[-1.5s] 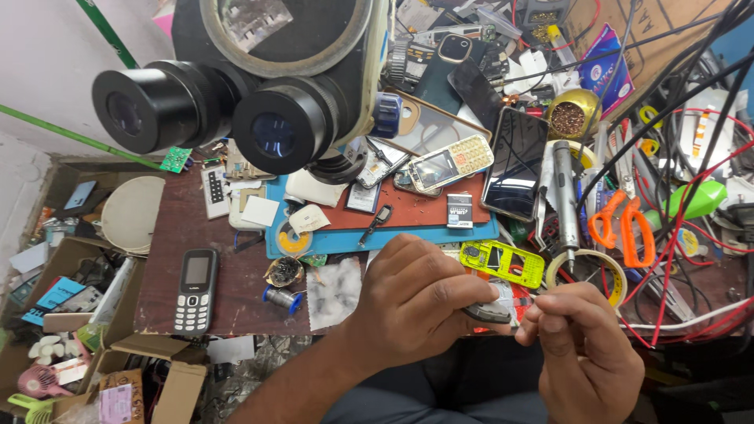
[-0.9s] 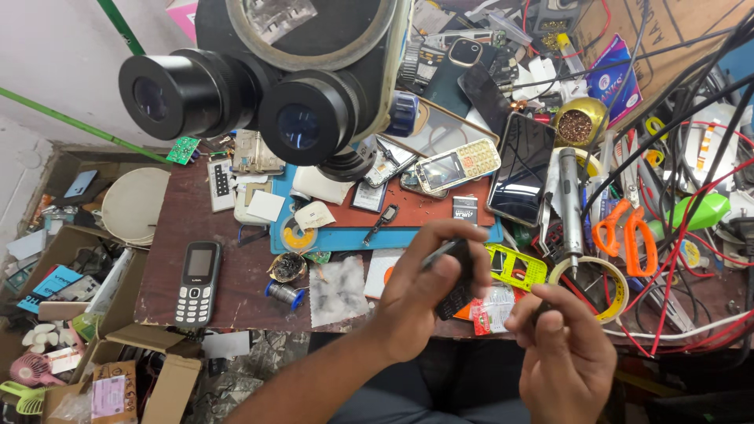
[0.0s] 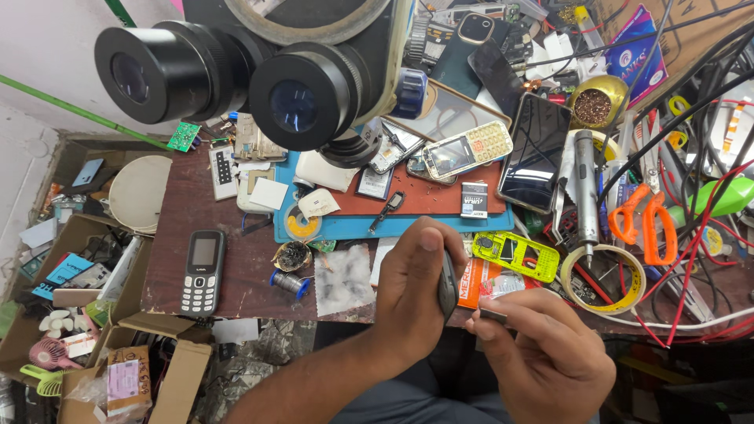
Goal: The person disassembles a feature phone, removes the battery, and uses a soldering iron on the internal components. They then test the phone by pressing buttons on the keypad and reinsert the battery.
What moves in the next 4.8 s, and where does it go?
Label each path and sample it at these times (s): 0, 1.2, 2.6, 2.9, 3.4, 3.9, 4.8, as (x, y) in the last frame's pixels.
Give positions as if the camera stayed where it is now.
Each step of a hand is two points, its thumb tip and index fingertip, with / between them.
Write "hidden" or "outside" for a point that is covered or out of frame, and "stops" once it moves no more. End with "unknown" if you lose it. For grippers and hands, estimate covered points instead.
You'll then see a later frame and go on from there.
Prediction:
dark grey feature phone: (447, 286) (447, 293) (442, 309) (433, 306) (412, 271) (410, 267) (416, 270)
small thin metal pry tool: (492, 316) hidden hidden hidden (456, 320) (432, 294) hidden
left hand: (426, 238)/(461, 261) (426, 250)/(447, 264) (443, 308)/(429, 282) (457, 314)/(427, 282) (413, 268)/(401, 244) (418, 274)/(411, 249) (433, 285)/(421, 258)
right hand: (477, 319)/(494, 298) (458, 317)/(476, 299) (460, 319)/(471, 306) (457, 318)/(471, 306) (447, 320)/(465, 305) (433, 302)/(452, 285) (442, 303)/(461, 292)

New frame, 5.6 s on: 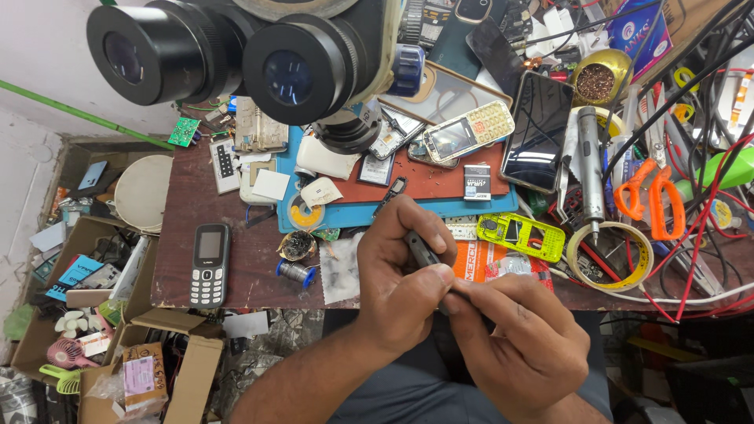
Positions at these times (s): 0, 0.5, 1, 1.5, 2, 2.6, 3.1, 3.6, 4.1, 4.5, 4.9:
dark grey feature phone: (423, 254) (421, 250) (420, 249) (417, 249) (422, 255) (423, 253) (430, 251) (432, 259) (437, 267) (442, 267) (419, 269)
left hand: (440, 270)/(431, 245) (438, 262)/(428, 240) (437, 262)/(427, 240) (439, 254)/(422, 235) (444, 263)/(425, 244) (446, 261)/(428, 239) (451, 261)/(435, 239) (459, 263)/(438, 248) (460, 267)/(440, 260) (455, 267)/(432, 252) (421, 257)/(401, 232)
right hand: (448, 292)/(469, 280) (449, 278)/(468, 268) (450, 279)/(469, 272) (451, 271)/(464, 258) (460, 276)/(468, 264) (457, 275)/(470, 263) (454, 284)/(470, 266) (473, 276)/(480, 264) (471, 285)/(473, 270) (472, 282)/(478, 271) (466, 293)/(479, 266)

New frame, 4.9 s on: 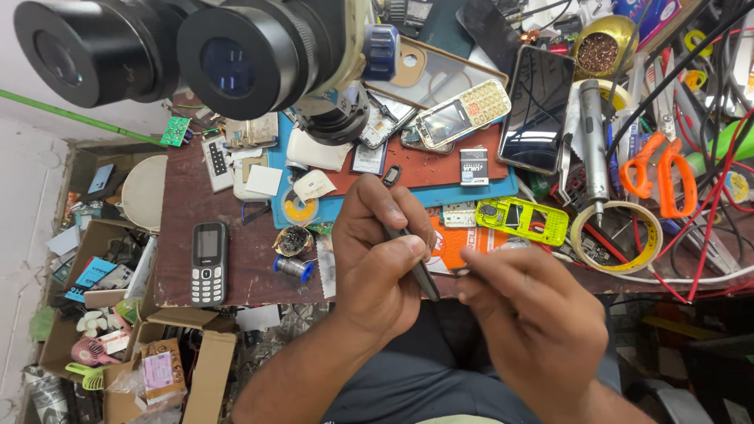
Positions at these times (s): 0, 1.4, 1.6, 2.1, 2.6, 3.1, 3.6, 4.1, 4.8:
dark grey feature phone: (412, 259) (406, 253) (410, 257) (419, 263) (420, 262) (391, 259) (404, 293) (424, 314) hidden
small thin metal pry tool: (463, 272) hidden hidden hidden (467, 273) (508, 242) (475, 325) (463, 322) hidden
left hand: (414, 247)/(392, 222) (427, 253)/(399, 239) (432, 257)/(404, 244) (435, 263)/(408, 250) (415, 238)/(387, 221) (341, 219)/(392, 208) (380, 278)/(397, 243) (405, 314)/(405, 279) (445, 332)/(435, 291)
right hand: (462, 281)/(474, 253) (443, 273)/(455, 258) (449, 281)/(457, 269) (446, 281)/(457, 267) (466, 265)/(482, 255) (528, 251)/(527, 234) (470, 317)/(480, 304) (460, 316)/(469, 303) (460, 315)/(471, 302)

